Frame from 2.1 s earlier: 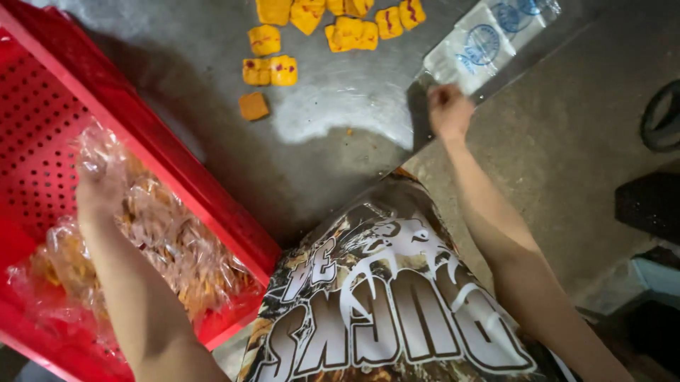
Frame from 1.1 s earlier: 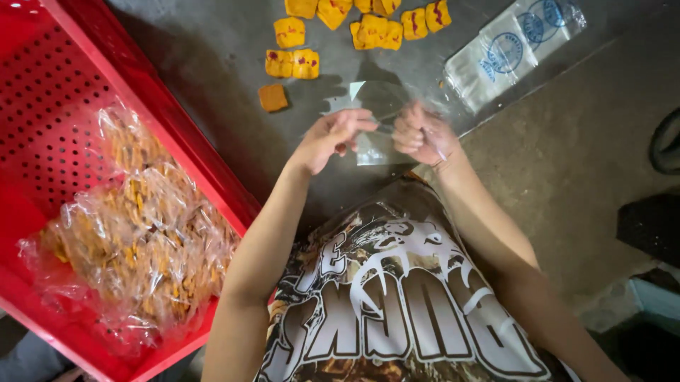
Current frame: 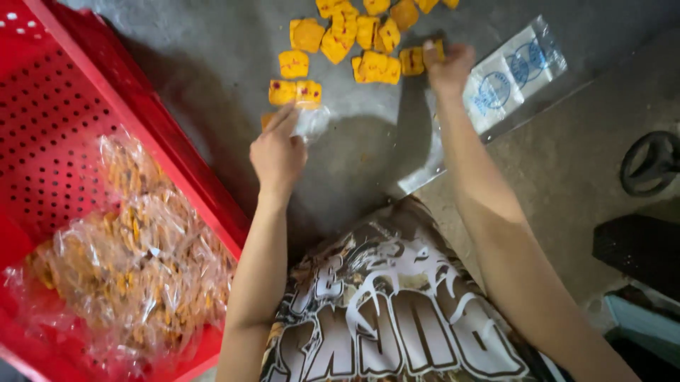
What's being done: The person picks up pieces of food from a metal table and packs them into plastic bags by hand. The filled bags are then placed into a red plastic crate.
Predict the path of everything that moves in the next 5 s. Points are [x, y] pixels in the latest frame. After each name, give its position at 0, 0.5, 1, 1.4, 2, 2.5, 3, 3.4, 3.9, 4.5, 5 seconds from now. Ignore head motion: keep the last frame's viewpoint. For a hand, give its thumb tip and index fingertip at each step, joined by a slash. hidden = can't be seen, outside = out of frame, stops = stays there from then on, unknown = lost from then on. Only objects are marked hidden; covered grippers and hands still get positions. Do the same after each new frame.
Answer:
clear plastic bag: [308, 117] [277, 105] [280, 110] [289, 109] [303, 110] [329, 125] [373, 140] [385, 154] [382, 147] [371, 170] [1, 149]
yellow cracker: [433, 53] [438, 59] [436, 69] [412, 64] [384, 40] [406, 68] [387, 160] [391, 161] [395, 163] [389, 188] [14, 148]
left hand: [293, 139]/[297, 115] [260, 126]/[257, 93] [266, 131]/[264, 97] [275, 129]/[275, 96] [284, 126]/[285, 97] [312, 139]/[317, 108] [365, 168]/[370, 126] [381, 186]/[399, 148] [379, 156]/[368, 123] [372, 189]/[369, 159] [26, 163]/[29, 165]
right hand: [417, 55]/[437, 53] [431, 64]/[453, 52] [428, 70]/[455, 61] [404, 67]/[422, 41] [389, 55]/[382, 25] [397, 78]/[411, 62] [377, 168]/[393, 148] [386, 159]/[409, 146] [394, 159]/[408, 165] [385, 166]/[406, 169] [401, 159]/[407, 151]

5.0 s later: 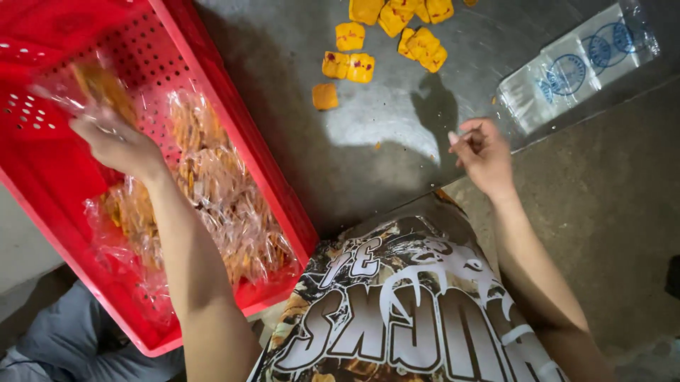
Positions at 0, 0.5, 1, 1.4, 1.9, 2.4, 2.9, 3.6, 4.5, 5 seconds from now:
clear plastic bag: [93, 93] [170, 126] [174, 125] [174, 125] [174, 125] [174, 125] [174, 125] [174, 125] [174, 125] hidden
clear plastic bag: hidden hidden [520, 92] [439, 114] [421, 133] [416, 141] [427, 126] [417, 124] [386, 96] [353, 66]
bunch of yellow crackers: [423, 49] [423, 49] [423, 49] [423, 49] [423, 49] [423, 49] [423, 49] [423, 49] [423, 49] [429, 65]
left hand: [111, 107]/[113, 109] [181, 146]/[155, 119] [316, 75]/[295, 43] [399, 118]/[405, 119] [410, 147]/[385, 150] [406, 130]/[399, 120] [417, 130]/[409, 128] [405, 134]/[397, 137] [355, 112]/[367, 98] [326, 82]/[335, 53]
right hand: [455, 138]/[463, 130] [482, 128]/[485, 127] [526, 86]/[529, 92] [482, 129]/[475, 133] [452, 109]/[448, 113] [422, 134]/[433, 143] [430, 120]/[432, 135] [442, 112]/[439, 130] [415, 88]/[432, 76] [428, 80]/[445, 63]

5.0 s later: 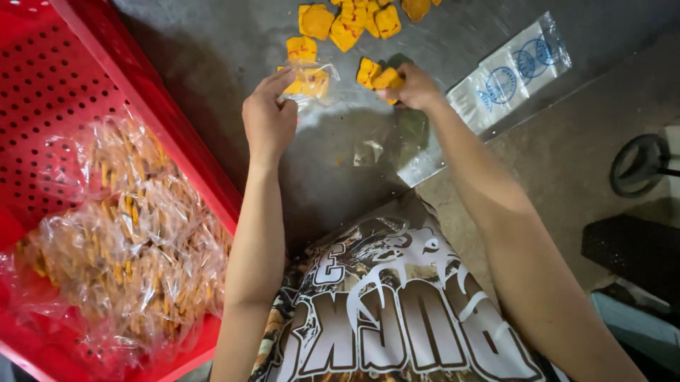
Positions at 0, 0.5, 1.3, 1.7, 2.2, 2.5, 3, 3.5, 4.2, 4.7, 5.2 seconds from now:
clear plastic bag: [310, 85] [308, 76] [256, 52] [290, 64] [353, 89] [367, 103] [373, 105] [374, 103] [376, 110] [390, 124] [240, 77]
bunch of yellow crackers: [379, 77] [373, 75] [316, 101] [350, 113] [365, 113] [369, 107] [377, 118] [362, 109] [363, 117] [384, 127] [248, 75]
yellow cracker with red marks: [291, 81] [291, 81] [293, 84] [327, 104] [326, 104] [333, 108] stops
yellow cracker with red marks: [316, 83] [316, 83] [312, 97] hidden hidden hidden hidden hidden hidden hidden hidden
left hand: [283, 102]/[290, 72] [276, 95]/[280, 64] [242, 86]/[234, 48] [268, 93]/[269, 58] [356, 126]/[354, 79] [368, 144]/[388, 99] [362, 113]/[344, 82] [368, 127]/[357, 99] [370, 129]/[342, 78] [386, 139]/[350, 60] [170, 87]/[175, 67]
right hand: [380, 92]/[394, 75] [371, 89]/[379, 64] [317, 110]/[321, 94] [349, 113]/[352, 102] [362, 124]/[378, 96] [370, 110]/[393, 87] [385, 117]/[397, 123] [398, 113]/[406, 131] [407, 115]/[421, 107] [396, 112]/[389, 108] [381, 117]/[400, 98]

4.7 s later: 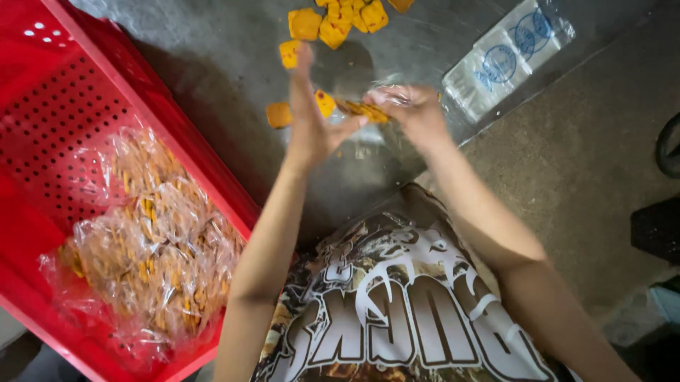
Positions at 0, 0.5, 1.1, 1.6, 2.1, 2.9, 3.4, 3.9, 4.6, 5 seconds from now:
clear plastic bag: [370, 106] [215, 73] [26, 160] [116, 166] [109, 167] stops
clear plastic bag: [404, 114] [404, 114] [394, 122] [396, 127] [373, 120] [347, 109] [344, 113] [188, 52] [147, 43] [154, 29]
bunch of yellow crackers: [364, 110] [224, 72] [30, 155] hidden hidden hidden hidden hidden hidden hidden
yellow cracker with red marks: [324, 103] [324, 103] [324, 103] [324, 103] [324, 103] [324, 103] [324, 103] [314, 102] [279, 91] [303, 26]
orange-brown cracker: [278, 115] [278, 115] [278, 115] [278, 115] [278, 115] [278, 115] [278, 115] [278, 115] [277, 93] hidden
left hand: [366, 122]/[312, 44] [153, 88]/[156, 69] [22, 167]/[11, 165] [113, 172]/[59, 155] [375, 144]/[368, 123] [340, 114]/[329, 115] [344, 126]/[337, 124] [206, 94]/[201, 64] [185, 99]/[154, 68] [195, 96]/[164, 62]
right hand: [377, 96]/[372, 93] [372, 106]/[390, 85] [393, 107]/[397, 106] [395, 104]/[400, 100] [385, 114]/[388, 107] [361, 105]/[370, 117] [363, 117]/[375, 113] [323, 111]/[304, 85] [298, 97]/[290, 85] [311, 43]/[302, 3]

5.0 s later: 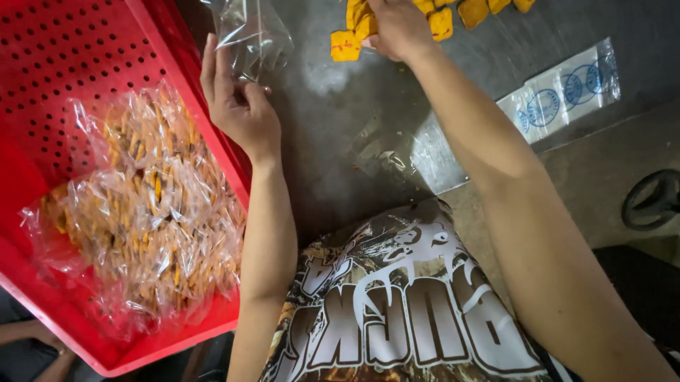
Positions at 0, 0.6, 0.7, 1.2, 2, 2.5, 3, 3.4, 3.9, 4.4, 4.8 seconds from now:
clear plastic bag: [251, 37] [262, 49] [264, 50] [341, 73] [398, 108] [391, 117] [411, 144] [408, 124] [403, 153] [58, 105] [119, 130]
yellow cracker with red marks: [364, 25] [368, 131] [370, 146] [360, 133] [398, 116] [389, 115] [402, 154] [389, 131] [395, 151] [85, 86] hidden
left hand: [241, 85]/[221, 44] [248, 84]/[228, 41] [252, 84]/[237, 42] [304, 91]/[315, 55] [395, 156]/[423, 117] [391, 132]/[385, 87] [395, 141]/[389, 124] [384, 128]/[373, 98] [391, 166]/[384, 107] [11, 122]/[22, 108] [113, 133]/[104, 125]
right hand: [364, 44]/outside [380, 143]/[378, 124] [383, 161]/[375, 141] [358, 142]/[365, 121] [409, 120]/[429, 108] [404, 159]/[406, 141] [436, 128]/[457, 140] [429, 125]/[433, 140] [421, 136]/[441, 156] [394, 154]/[419, 138] [401, 147]/[411, 144]

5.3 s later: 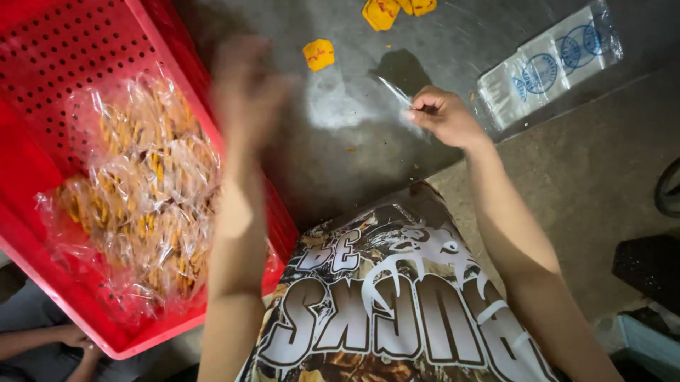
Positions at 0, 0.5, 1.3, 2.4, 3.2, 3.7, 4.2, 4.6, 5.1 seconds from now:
clear plastic bag: [399, 98] [382, 120] [310, 46] [319, 54] [312, 39] [321, 43] [372, 72] [379, 90] [384, 94]
bunch of yellow crackers: hidden hidden outside [411, 101] [360, 89] [380, 59] [375, 95] [390, 102] [376, 96]
left hand: [292, 96]/[262, 58] [385, 138]/[384, 127] [291, 67]/[290, 37] [302, 70]/[308, 42] [288, 63]/[290, 30] [293, 63]/[297, 26] [364, 109]/[357, 65] [374, 122]/[390, 72] [370, 111]/[384, 60]
right hand: [407, 116]/[415, 114] [381, 131]/[387, 130] outside [407, 108]/[420, 89] [357, 97]/[371, 79] [379, 65]/[388, 31] [369, 103]/[395, 66] [385, 117]/[398, 91] [392, 135]/[392, 107]

